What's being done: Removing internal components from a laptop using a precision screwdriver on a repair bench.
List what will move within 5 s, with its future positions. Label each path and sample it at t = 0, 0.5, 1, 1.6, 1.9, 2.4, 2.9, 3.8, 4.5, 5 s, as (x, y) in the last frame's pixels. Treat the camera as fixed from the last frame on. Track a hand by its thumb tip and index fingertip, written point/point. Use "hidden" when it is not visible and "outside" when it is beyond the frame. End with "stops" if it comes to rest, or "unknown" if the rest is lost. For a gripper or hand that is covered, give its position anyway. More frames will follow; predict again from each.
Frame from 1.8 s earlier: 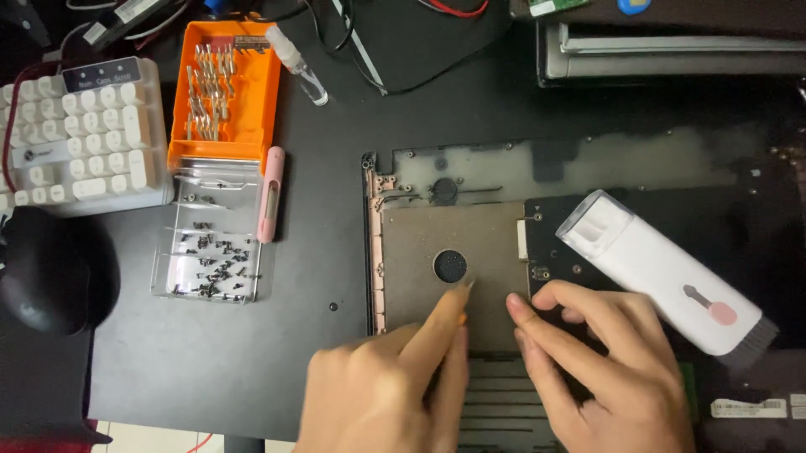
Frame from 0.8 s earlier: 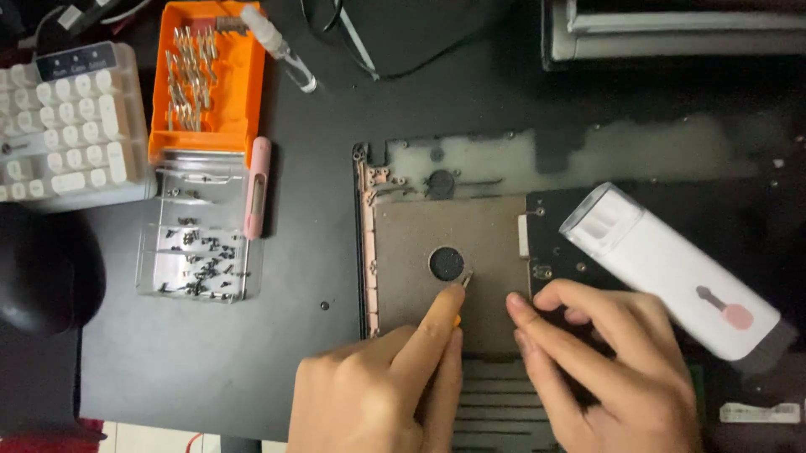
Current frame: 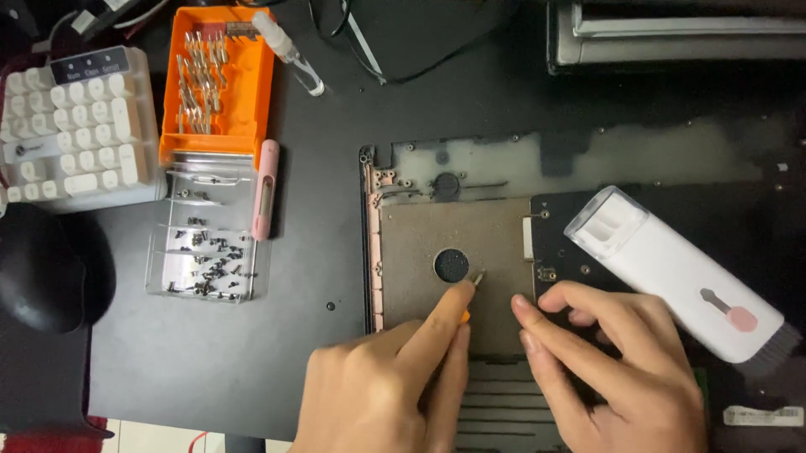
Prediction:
orange precision screwdriver: (465, 315) (461, 319) (464, 319) (479, 319) (482, 323) (483, 316) (490, 312) (505, 296) (507, 282) (524, 286)
left hand: (451, 334)/(465, 294) (445, 338)/(459, 293) (451, 340)/(464, 294) (466, 336)/(481, 291) (471, 332)/(488, 290) (471, 335)/(486, 291) (478, 331)/(490, 288) (498, 310)/(505, 266) (500, 302)/(506, 259) (525, 298)/(512, 247)
right hand: (536, 321)/(517, 302) (536, 323)/(517, 300) (537, 324)/(518, 300) (538, 326)/(519, 299) (538, 327)/(520, 300) (536, 326)/(520, 299) (538, 324)/(520, 301) (537, 324)/(522, 301) (538, 327)/(521, 300) (554, 327)/(534, 328)

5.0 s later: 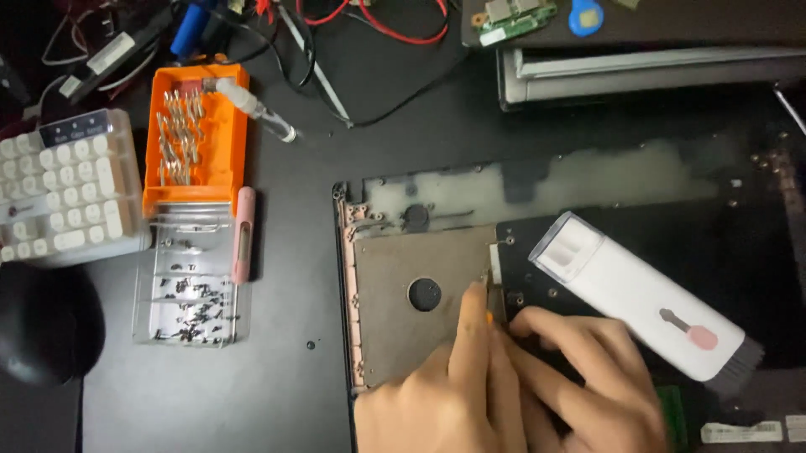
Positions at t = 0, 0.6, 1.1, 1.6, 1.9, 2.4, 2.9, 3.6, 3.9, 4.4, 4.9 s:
orange precision screwdriver: (489, 316) (502, 299) (501, 299) (492, 304) (495, 299) (492, 292) (489, 296) (490, 302) (485, 292) (487, 304) (493, 305)

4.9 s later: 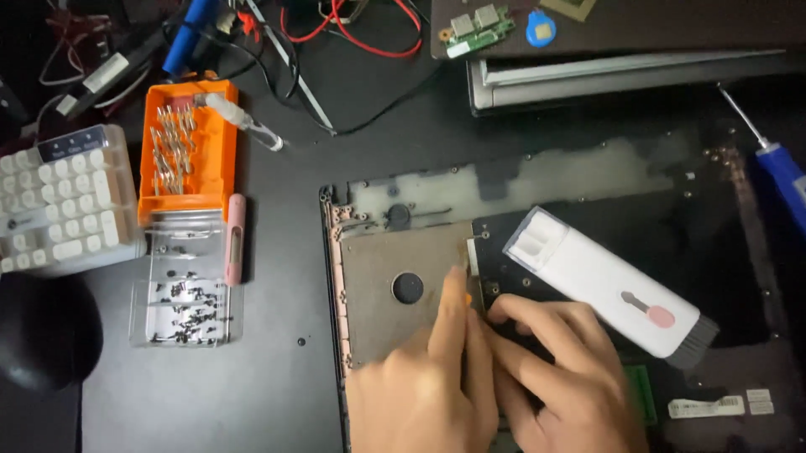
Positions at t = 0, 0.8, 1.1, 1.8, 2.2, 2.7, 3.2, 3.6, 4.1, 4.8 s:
orange precision screwdriver: (469, 298) (467, 311) (466, 326) (466, 328) (457, 304) (464, 319) (477, 327) (473, 347) (468, 357) (451, 354)
left hand: (470, 322)/(459, 271) (463, 319)/(452, 269) (462, 336)/(456, 288) (460, 337)/(453, 288) (455, 331)/(449, 279) (461, 341)/(455, 294) (478, 349)/(469, 302) (463, 354)/(464, 314) (462, 358)/(459, 317) (446, 359)/(442, 311)
right hand: (489, 350)/(479, 333) (489, 343)/(476, 324) (488, 345)/(471, 319) (486, 339)/(469, 315) (487, 339)/(470, 316) (483, 342)/(483, 330) (481, 338)/(487, 338) (480, 335)/(485, 332) (479, 334)/(484, 337) (473, 328)/(487, 344)

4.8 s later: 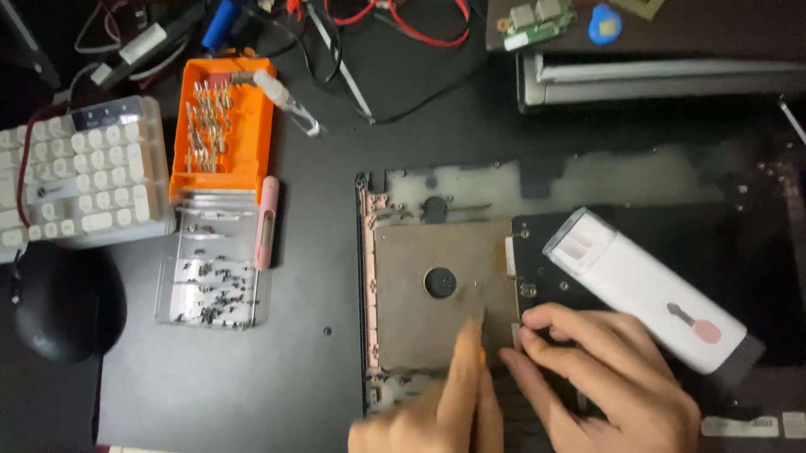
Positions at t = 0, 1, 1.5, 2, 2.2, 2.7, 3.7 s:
orange precision screwdriver: (482, 355) (484, 332) (479, 330) (478, 342) (468, 355) (468, 341) (481, 329)

